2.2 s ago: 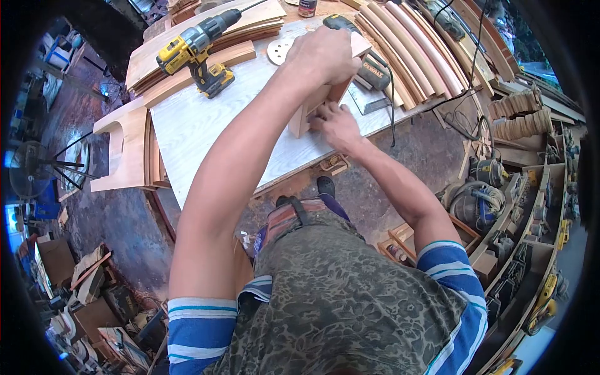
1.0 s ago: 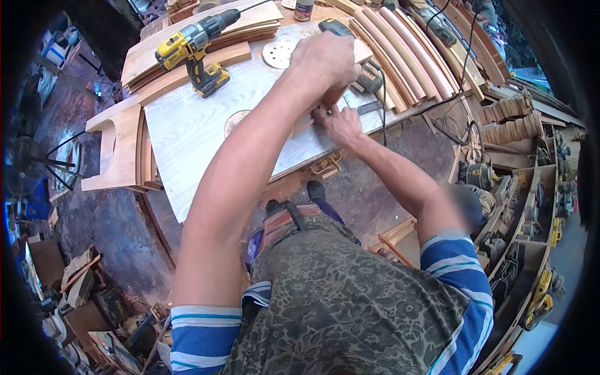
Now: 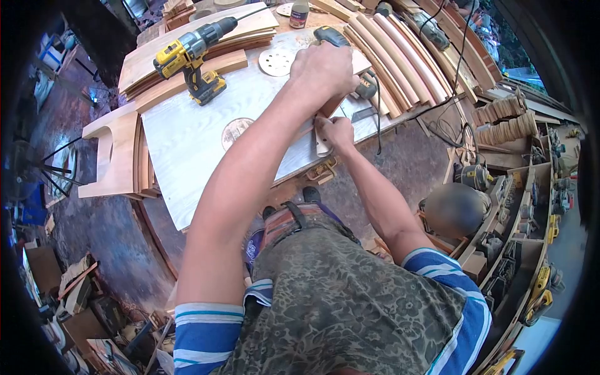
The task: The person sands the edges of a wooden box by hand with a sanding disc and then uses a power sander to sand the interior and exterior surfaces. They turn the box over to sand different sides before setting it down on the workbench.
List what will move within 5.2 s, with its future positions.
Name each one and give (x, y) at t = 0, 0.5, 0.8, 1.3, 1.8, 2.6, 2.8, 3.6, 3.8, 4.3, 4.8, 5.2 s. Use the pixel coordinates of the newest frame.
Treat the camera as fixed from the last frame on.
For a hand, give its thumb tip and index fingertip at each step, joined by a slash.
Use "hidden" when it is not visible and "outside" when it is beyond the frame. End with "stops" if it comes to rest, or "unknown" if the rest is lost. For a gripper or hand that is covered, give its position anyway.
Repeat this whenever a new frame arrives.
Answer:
wooden tray box: (333, 103) (331, 106) (330, 107) (331, 107) (330, 106) (332, 108) (332, 109) (327, 109) (327, 108) (358, 65) stops
folded sanding disc: (322, 144) (315, 144) (312, 145) (312, 147) (312, 146) (314, 154) (317, 149) (313, 156) (306, 157) hidden hidden hidden
right hand: (320, 120)/(326, 126) (319, 115)/(326, 119) (318, 115)/(323, 118) (320, 117)/(323, 121) (320, 117)/(325, 121) (315, 127)/(321, 128) (319, 125)/(323, 126) (306, 134)/(316, 123) (300, 134)/(315, 121) (299, 135)/(304, 124) (295, 152)/(298, 132) (292, 150)/(303, 131)

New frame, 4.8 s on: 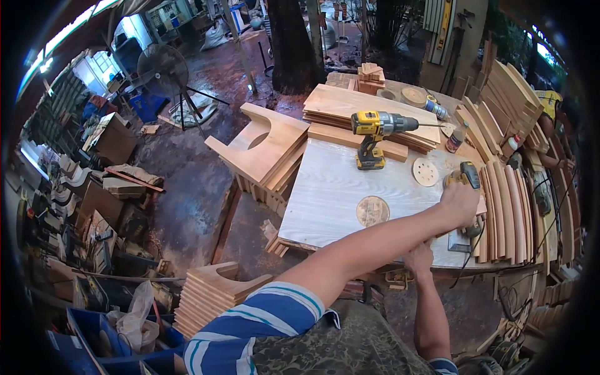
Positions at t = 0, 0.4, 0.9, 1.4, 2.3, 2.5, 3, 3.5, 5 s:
wooden tray box: (480, 204) (480, 206) (479, 208) (444, 229) stops
right hand: (400, 247)/(411, 235) (402, 244)/(416, 236) (403, 241)/(407, 225) (408, 249)/(410, 239) (412, 249)/(408, 235) (420, 252)/(417, 240) (427, 251)/(424, 240) (425, 251)/(421, 241) (418, 248)/(420, 238)

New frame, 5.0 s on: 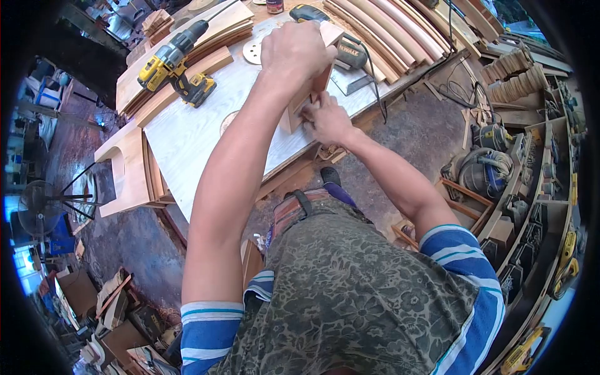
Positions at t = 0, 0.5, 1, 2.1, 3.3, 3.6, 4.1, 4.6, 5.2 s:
wooden tray box: (309, 88) (308, 88) (307, 84) (309, 81) (319, 89) (320, 90) (324, 86) (325, 86) (287, 97)
left hand: (327, 51)/(313, 34) (328, 53)/(313, 34) (330, 53)/(315, 33) (329, 50)/(312, 37) (333, 54)/(321, 42) (333, 54)/(319, 44) (332, 55)/(321, 45) (336, 58)/(323, 43) (283, 92)/(262, 69)
right hand: (309, 121)/(303, 110) (314, 112)/(316, 109) (305, 118)/(308, 117) (306, 120)/(302, 117) (313, 123)/(307, 120) (317, 117)/(309, 112) (320, 114)/(321, 107) (319, 116)/(320, 111) (381, 155)/(376, 152)

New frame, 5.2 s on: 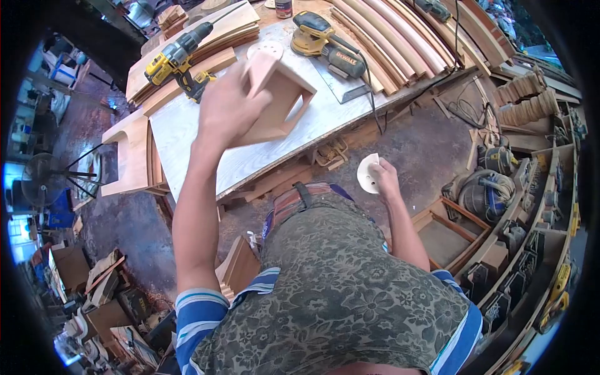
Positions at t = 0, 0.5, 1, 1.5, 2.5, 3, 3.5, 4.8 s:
wooden tray box: (269, 101) (287, 143) (323, 159) (350, 156) (287, 145) (254, 137) (254, 136) (285, 114)
folded sanding disc: (368, 173) (362, 138) (398, 141) (435, 149) (346, 116) (343, 116) (326, 98) hidden
left hand: (264, 96)/(250, 74) (238, 155)/(225, 140) (242, 178)/(230, 182) (241, 177)/(270, 182) (229, 169)/(241, 170) (209, 157)/(221, 158) (210, 151)/(211, 150) (265, 169)/(213, 144)
right hand: (371, 166)/(366, 162) (363, 125)/(343, 114) (399, 129)/(389, 129) (441, 133)/(434, 128) (342, 105)/(331, 102) (334, 95)/(329, 96) (327, 83)/(341, 73) (341, 51)/(314, 55)

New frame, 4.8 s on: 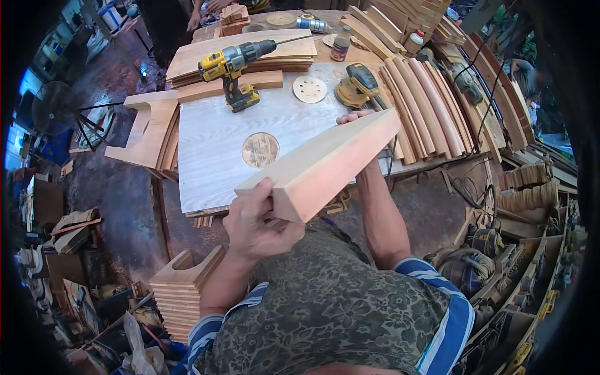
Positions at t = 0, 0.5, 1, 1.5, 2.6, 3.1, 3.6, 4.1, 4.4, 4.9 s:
wooden tray box: (323, 164) (330, 177) (312, 179) (252, 183) (154, 216) (261, 173) (312, 166) (313, 157) (307, 161) (304, 159)
folded sanding disc: hidden hidden hidden (347, 145) (201, 155) (296, 90) (305, 78) stops
yellow and black power sander: (361, 92) (361, 92) (361, 92) (361, 92) (361, 92) (361, 92) (363, 102) (384, 100) (358, 150) (358, 138)
left hand: (298, 209)/(266, 175) (337, 251)/(340, 225) (305, 248)/(310, 223) (222, 237)/(219, 218) (152, 302)/(138, 283) (244, 227)/(235, 216) (297, 207)/(275, 180) (304, 199)/(278, 170) (302, 199)/(282, 168) (303, 199)/(287, 169)
right hand: (383, 119)/(360, 115) (377, 129)/(357, 115) (377, 123)/(351, 118) (309, 127)/(297, 130) (208, 171)/(192, 162) (301, 91)/(299, 79) (350, 83)/(352, 60) (385, 91)/(376, 56) (351, 146)/(341, 112) (344, 124)/(345, 97)

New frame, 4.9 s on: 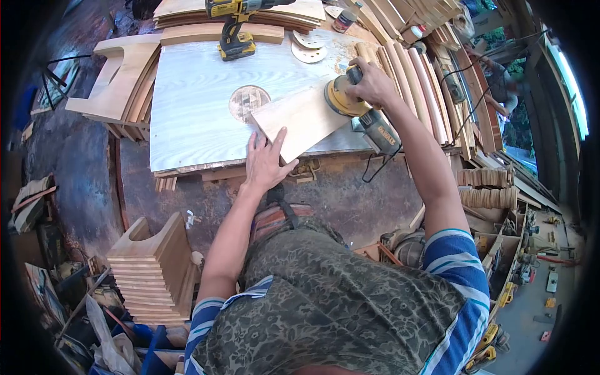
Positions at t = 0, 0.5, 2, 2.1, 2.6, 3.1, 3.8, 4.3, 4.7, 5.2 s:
wooden tray box: (302, 120) (302, 116) (308, 111) (304, 112) (304, 116) (305, 120) (314, 109) stops
yellow and black power sander: (359, 108) (365, 109) (334, 74) (326, 78) (329, 102) (327, 109) (369, 115) (361, 110) (351, 75) (342, 68)
left hand: (294, 162)/(281, 128) (254, 123)/(234, 112) (290, 111)/(272, 98) (289, 112)/(273, 100) (277, 105)/(272, 98) (279, 105)/(273, 97) (280, 104)/(277, 97) stops
right hand: (351, 92)/(354, 66) (355, 97)/(356, 68) (318, 58)/(320, 35) (311, 65)/(312, 40) (322, 92)/(320, 66) (313, 101)/(316, 77) (360, 97)/(365, 77) (348, 90)/(349, 70) (337, 58)/(340, 37) (322, 50)/(326, 32)

